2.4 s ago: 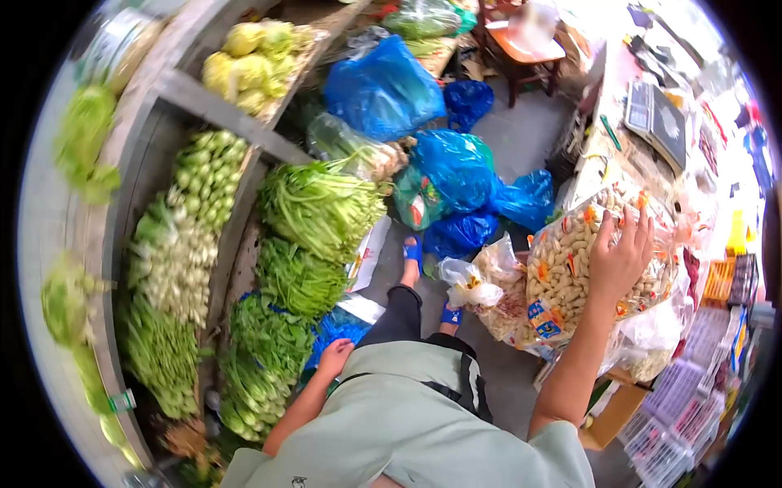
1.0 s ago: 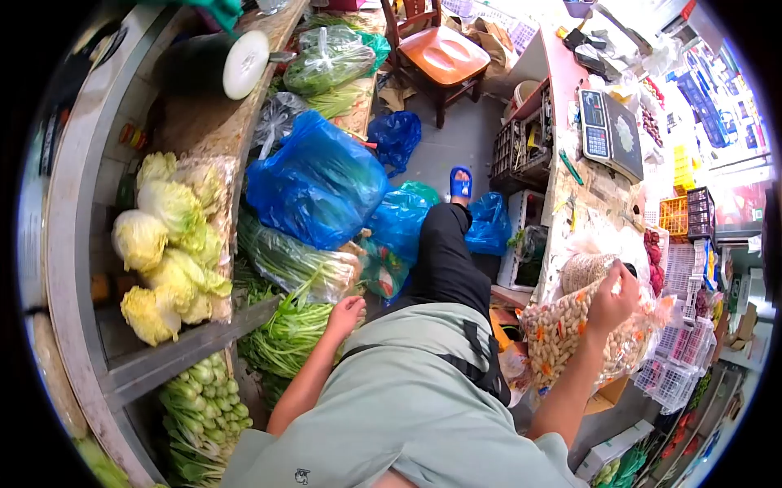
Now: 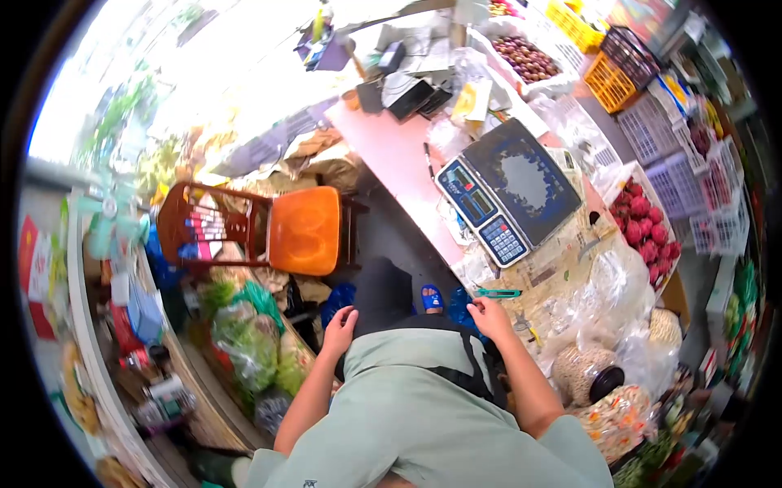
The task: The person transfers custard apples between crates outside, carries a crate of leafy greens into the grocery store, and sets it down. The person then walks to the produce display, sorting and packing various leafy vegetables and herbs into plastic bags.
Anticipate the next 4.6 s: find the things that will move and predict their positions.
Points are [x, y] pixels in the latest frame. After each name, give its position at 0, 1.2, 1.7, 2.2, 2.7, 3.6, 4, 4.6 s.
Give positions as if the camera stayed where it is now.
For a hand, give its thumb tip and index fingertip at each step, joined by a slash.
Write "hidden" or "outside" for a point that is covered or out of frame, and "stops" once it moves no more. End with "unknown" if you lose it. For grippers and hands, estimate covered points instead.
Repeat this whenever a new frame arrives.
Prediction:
blue plastic bag of chives: [344, 439] [344, 439] [344, 439] [344, 439] [344, 439] [346, 477] [324, 456] [209, 415]
left hand: [357, 314]/[353, 308] [404, 235]/[400, 235] [420, 273]/[420, 266] [447, 307]/[447, 298] [471, 334]/[469, 328] [430, 425]/[433, 423] [410, 413]/[412, 401] [298, 356]/[304, 358]
right hand: [468, 306]/[475, 302] [314, 327]/[310, 326] [340, 370]/[344, 364] [331, 350]/[328, 348] [316, 428]/[297, 432] [340, 476]/[337, 466] [323, 457]/[312, 445] [184, 387]/[180, 384]

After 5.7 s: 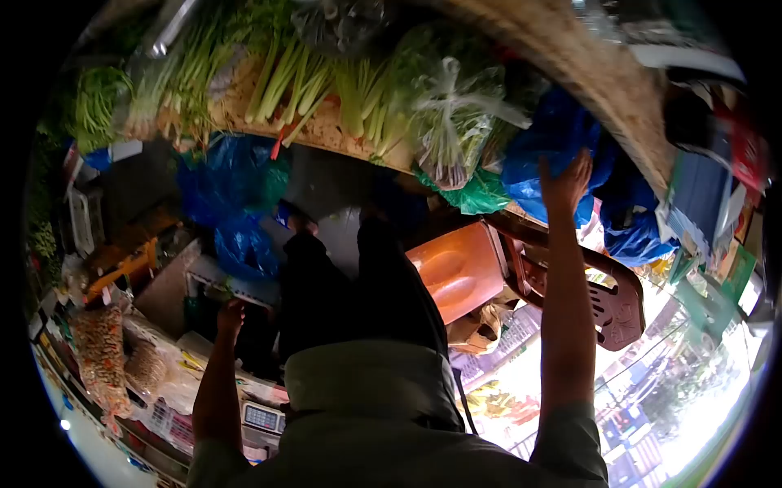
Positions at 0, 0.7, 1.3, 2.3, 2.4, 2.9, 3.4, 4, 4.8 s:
blue plastic bag of chives: [552, 156] [532, 161] [541, 163] [553, 158] [552, 156] [550, 161] [548, 157] [538, 158] [478, 127]
knotted clear bag of light green herbs: [448, 107] [448, 107] [448, 107] [448, 107] [448, 107] [448, 107] [448, 107] [448, 107] [459, 94]
left hand: [246, 302]/[244, 296] [343, 261]/[342, 250] [356, 263]/[352, 254] [519, 206]/[525, 178] [523, 192]/[523, 161] [516, 199]/[486, 169] [525, 175]/[503, 178] [474, 191]/[476, 186] [263, 275]/[266, 277]
right hand: [546, 157]/[585, 148] [466, 199]/[472, 200] [521, 193]/[552, 204] [513, 188]/[548, 196] [523, 196]/[562, 206] [552, 206]/[546, 217] [550, 196]/[550, 188] [533, 209]/[531, 210] [460, 133]/[483, 134]

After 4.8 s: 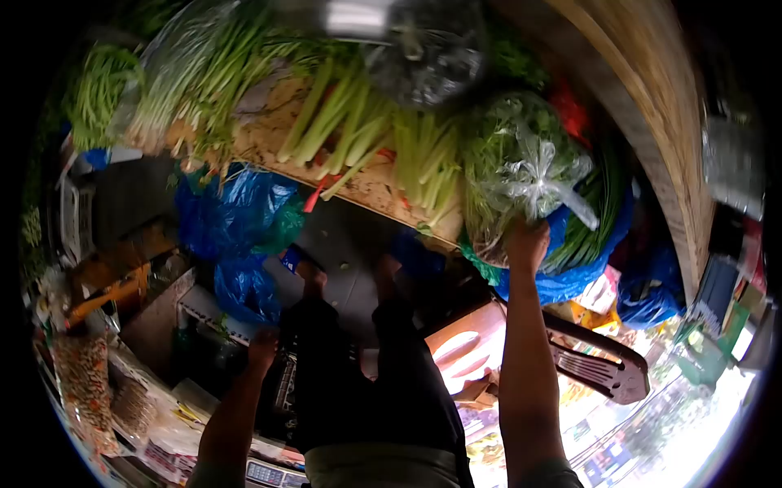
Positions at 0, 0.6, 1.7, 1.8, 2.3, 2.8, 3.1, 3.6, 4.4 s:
knotted clear bag of light green herbs: [519, 171] [474, 164] [504, 177] [501, 185] stops
knotted clear bag of dark herbs: [424, 55] [424, 55] [424, 55] [424, 55] [424, 55] [424, 55] [424, 55] [421, 42] [311, 25]
bunch of celery: [367, 128] [367, 128] [367, 128] [367, 128] [367, 128] [367, 128] [367, 128] [364, 115] [265, 106]
left hand: [274, 330]/[277, 333] [288, 363]/[290, 360] [305, 369]/[299, 364] [305, 368]/[299, 364] [300, 371]/[298, 368] [268, 360]/[265, 357] [255, 352]/[252, 350] [270, 343]/[264, 340] [278, 342]/[269, 340]
right hand: [518, 214]/[537, 215] [429, 197]/[445, 192] [480, 208]/[505, 178] [413, 200]/[417, 159] [445, 106]/[481, 115] [422, 113]/[470, 105] [445, 113]/[484, 121] [456, 79]/[443, 74] [292, 84]/[343, 64]

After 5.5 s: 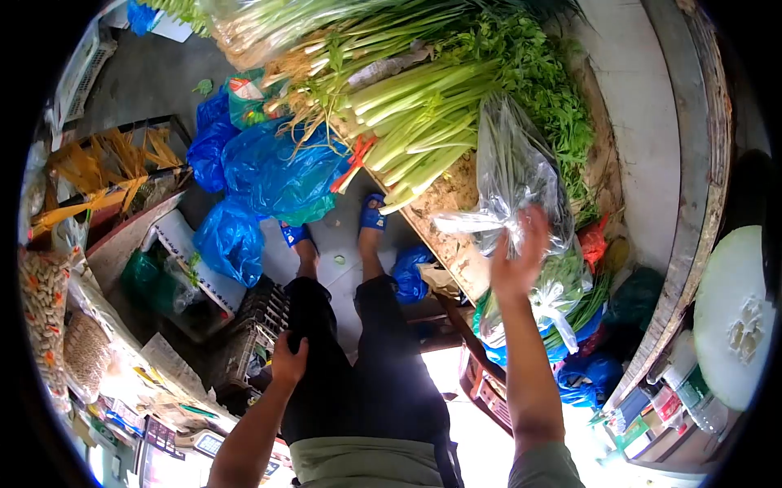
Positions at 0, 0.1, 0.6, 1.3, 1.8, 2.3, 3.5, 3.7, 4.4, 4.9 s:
knotted clear bag of dark herbs: [519, 189] [524, 190] [532, 193] [479, 231] [475, 237] [547, 200] [528, 202] stops
bunch of celery: [440, 112] [440, 112] [440, 112] [440, 112] [440, 112] [440, 112] [468, 118] [468, 139] [526, 134] [410, 91]
left hand: [304, 339]/[289, 332] [304, 339]/[289, 331] [310, 343]/[296, 337] [299, 341]/[286, 334] [305, 345]/[289, 335] [318, 350]/[303, 338] [430, 167]/[409, 130] [450, 204]/[433, 174] [469, 236]/[478, 189] [406, 161]/[396, 130]
right hand: [508, 228]/[521, 208] [463, 197]/[468, 170] [512, 157]/[527, 136] [443, 277]/[444, 262] [425, 243]/[431, 253] [499, 219]/[548, 221] [473, 160]/[458, 161] [485, 186]/[460, 183] [525, 232]/[505, 207] [447, 159]/[429, 146]

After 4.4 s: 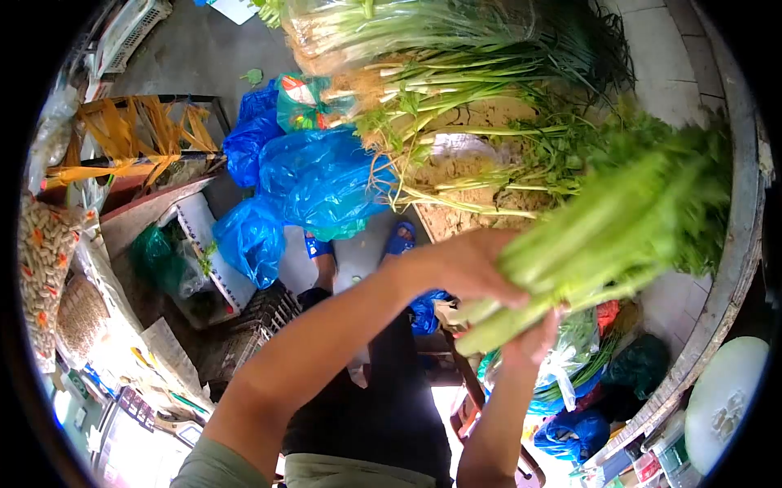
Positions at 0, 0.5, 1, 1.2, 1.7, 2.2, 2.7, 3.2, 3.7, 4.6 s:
bunch of celery: [599, 232] [517, 172] [443, 2] stops
bunch of scallions: [422, 27] [422, 27] [422, 27] [422, 27] outside [401, 56] [407, 105] [449, 57] [434, 40] [404, 46]
large clear plastic bag: [397, 27] [397, 27] [397, 27] [405, 13] outside [359, 92] [377, 112] [324, 116] [267, 120] [179, 205]
left hand: [521, 308]/[532, 260] [476, 224]/[466, 184] [307, 22]/[280, 28] [296, 4]/[281, 15] outside [262, 206]/[267, 197] [269, 124]/[251, 108] [288, 117]/[304, 126] [252, 69]/[259, 76] [142, 269]/[134, 272]
right hand: [562, 304]/[545, 274] [507, 222]/[487, 202] [447, 255]/[471, 245] [428, 280]/[447, 272] [365, 179]/[381, 174] [442, 18]/[455, 38] [450, 135]/[451, 146] [274, 133]/[294, 122] [211, 141]/[225, 143] [295, 242]/[293, 246]

